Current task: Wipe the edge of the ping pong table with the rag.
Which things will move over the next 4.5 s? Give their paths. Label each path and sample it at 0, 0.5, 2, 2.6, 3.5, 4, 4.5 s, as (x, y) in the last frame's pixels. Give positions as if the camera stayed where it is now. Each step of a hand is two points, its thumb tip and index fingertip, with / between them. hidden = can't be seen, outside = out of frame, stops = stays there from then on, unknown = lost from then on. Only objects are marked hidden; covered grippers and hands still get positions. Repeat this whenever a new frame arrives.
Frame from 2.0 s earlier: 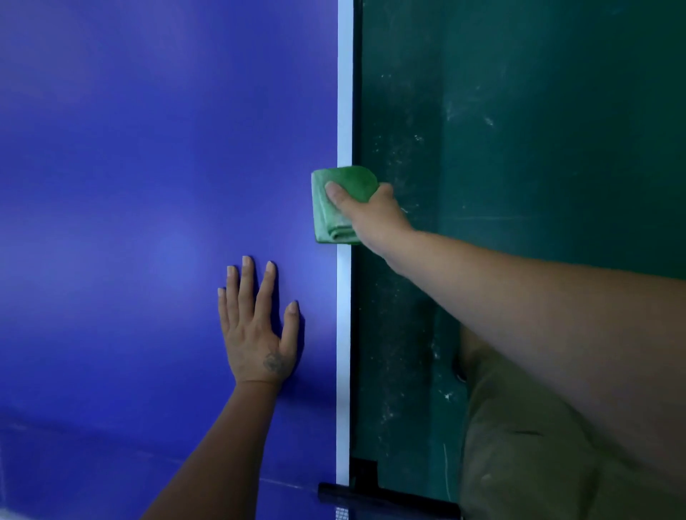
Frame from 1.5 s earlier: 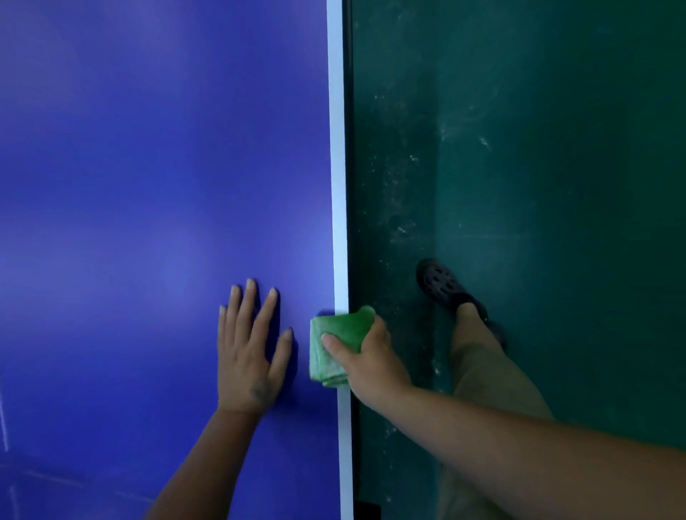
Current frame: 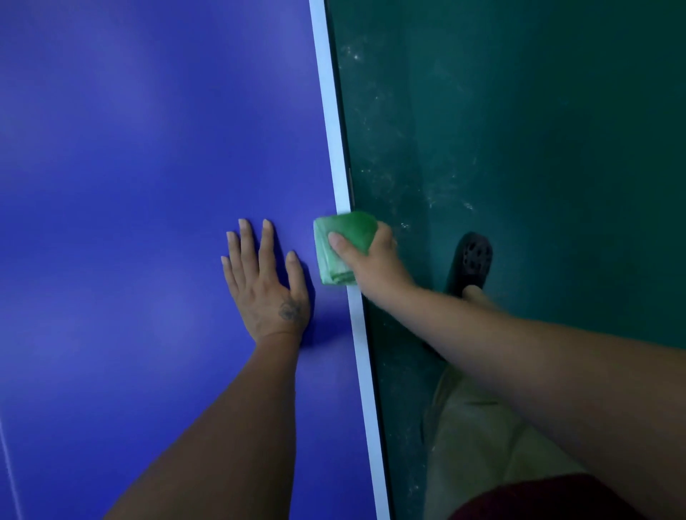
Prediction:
folded green rag: (343, 246) (335, 194) (312, 31) (323, 80) (315, 5) outside outside
left hand: (284, 254)/(258, 224) (282, 255)/(258, 226) (239, 53)/(195, 47) (238, 51)/(195, 44) (228, 17)/(198, 21) outside outside
right hand: (330, 235)/(368, 226) (323, 171)/(359, 181) outside/(341, 28) (310, 53)/(352, 64) outside outside outside

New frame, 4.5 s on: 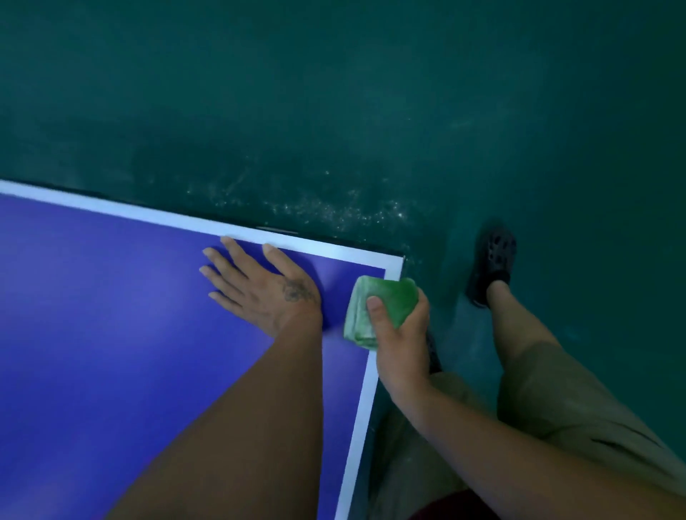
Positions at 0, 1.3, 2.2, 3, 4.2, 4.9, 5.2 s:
folded green rag: (379, 309) (358, 265) (287, 251) (164, 222) (83, 200) outside (12, 181)
left hand: (260, 251)/(220, 246) (197, 278)/(162, 302) (200, 285)/(168, 301) (73, 251)/(52, 278) (21, 239)/(4, 267) (25, 246)/(8, 269) (30, 247)/(14, 270)
right hand: (369, 295)/(405, 283) (331, 271)/(354, 232) (263, 254)/(287, 216) (133, 222)/(173, 195) (57, 202)/(91, 178) outside/(11, 167) outside/(36, 169)

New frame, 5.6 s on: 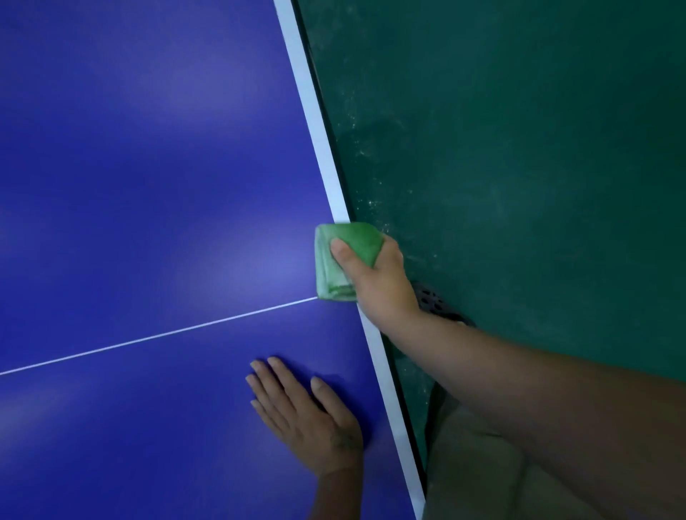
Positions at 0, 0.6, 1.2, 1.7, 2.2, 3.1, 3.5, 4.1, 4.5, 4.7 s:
folded green rag: (345, 258) (363, 305) (311, 138) (275, 9) (297, 90) outside outside outside outside outside
left hand: (311, 380)/(273, 362) (216, 40)/(171, 15) (209, 44)/(171, 19) (207, 47)/(174, 20) (207, 50)/(175, 23) (204, 47)/(183, 33) outside outside outside outside
right hand: (329, 239)/(358, 237) (356, 302)/(371, 269) (293, 111)/(326, 123) outside/(297, 4) (274, 60)/(315, 79) outside outside outside outside outside

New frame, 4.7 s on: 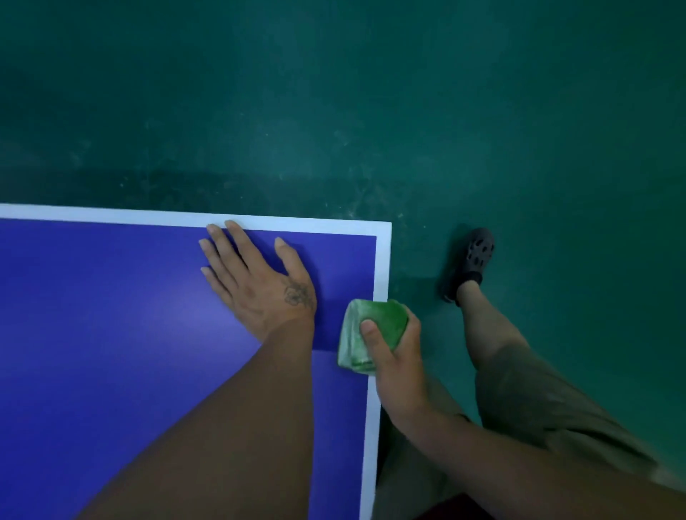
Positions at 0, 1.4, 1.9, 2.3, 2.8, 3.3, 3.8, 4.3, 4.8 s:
folded green rag: (371, 333) (299, 236) (312, 236) (209, 231) (298, 227) (139, 223) (161, 217) (80, 221) (45, 221)
left hand: (269, 243)/(220, 229) (218, 278)/(175, 293) (219, 283)/(174, 296) (215, 285)/(179, 296) outside outside outside outside outside
right hand: (363, 319)/(389, 305) (276, 236)/(293, 216) (292, 237)/(304, 216) (180, 231)/(212, 210) (263, 220)/(296, 206) (107, 225)/(139, 210) (136, 215)/(156, 193) (30, 218)/(89, 202) (2, 218)/(60, 191)

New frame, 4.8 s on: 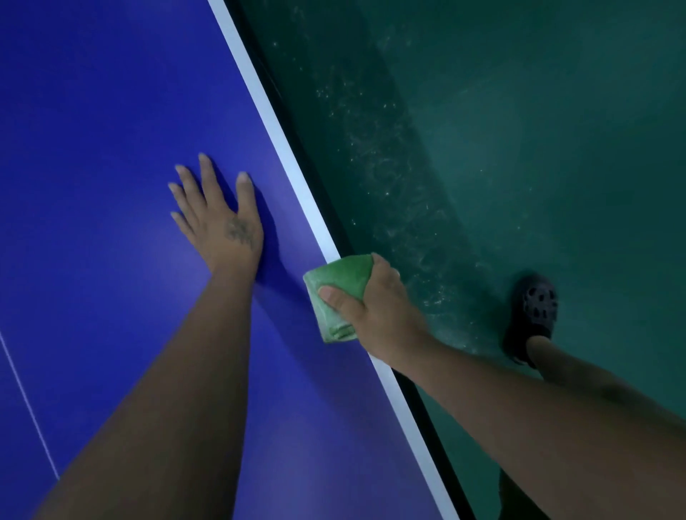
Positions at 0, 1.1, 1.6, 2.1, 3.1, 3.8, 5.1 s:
folded green rag: (339, 296) (276, 156) (276, 155) (250, 97) (231, 43) outside outside
left hand: (239, 177)/(196, 160) (207, 143)/(177, 123) (203, 143)/(175, 122) (206, 147)/(178, 125) (163, 64)/(135, 54) outside outside
right hand: (322, 285)/(369, 252) (252, 137)/(307, 138) (247, 131)/(303, 138) (228, 74)/(268, 78) (206, 12)/(254, 34) outside outside

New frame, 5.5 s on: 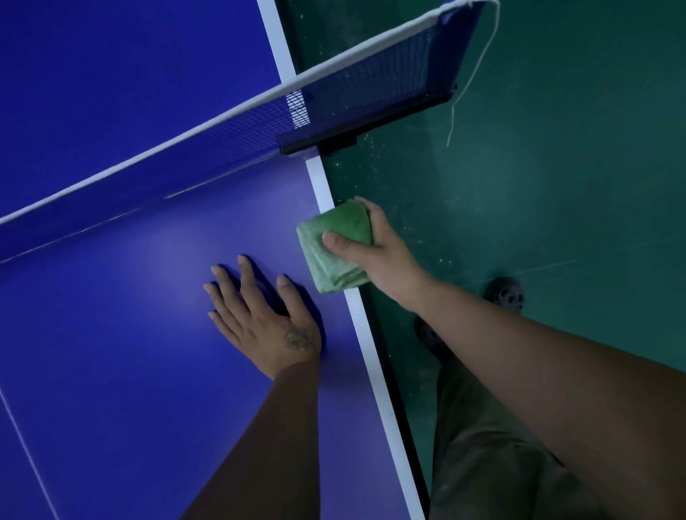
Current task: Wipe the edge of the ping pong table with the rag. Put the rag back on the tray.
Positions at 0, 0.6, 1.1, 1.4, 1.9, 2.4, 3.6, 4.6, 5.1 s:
folded green rag: (334, 246) (334, 235) (467, 275) (551, 240) outside hidden hidden hidden hidden
left hand: (274, 280)/(235, 265) (274, 283)/(235, 266) (287, 277)/(246, 261) (342, 268)/(309, 243) (623, 147)/(537, 87) unknown
right hand: (324, 240)/(349, 203) (315, 230)/(339, 199) (445, 275)/(437, 220) (539, 227)/(500, 178) outside unknown

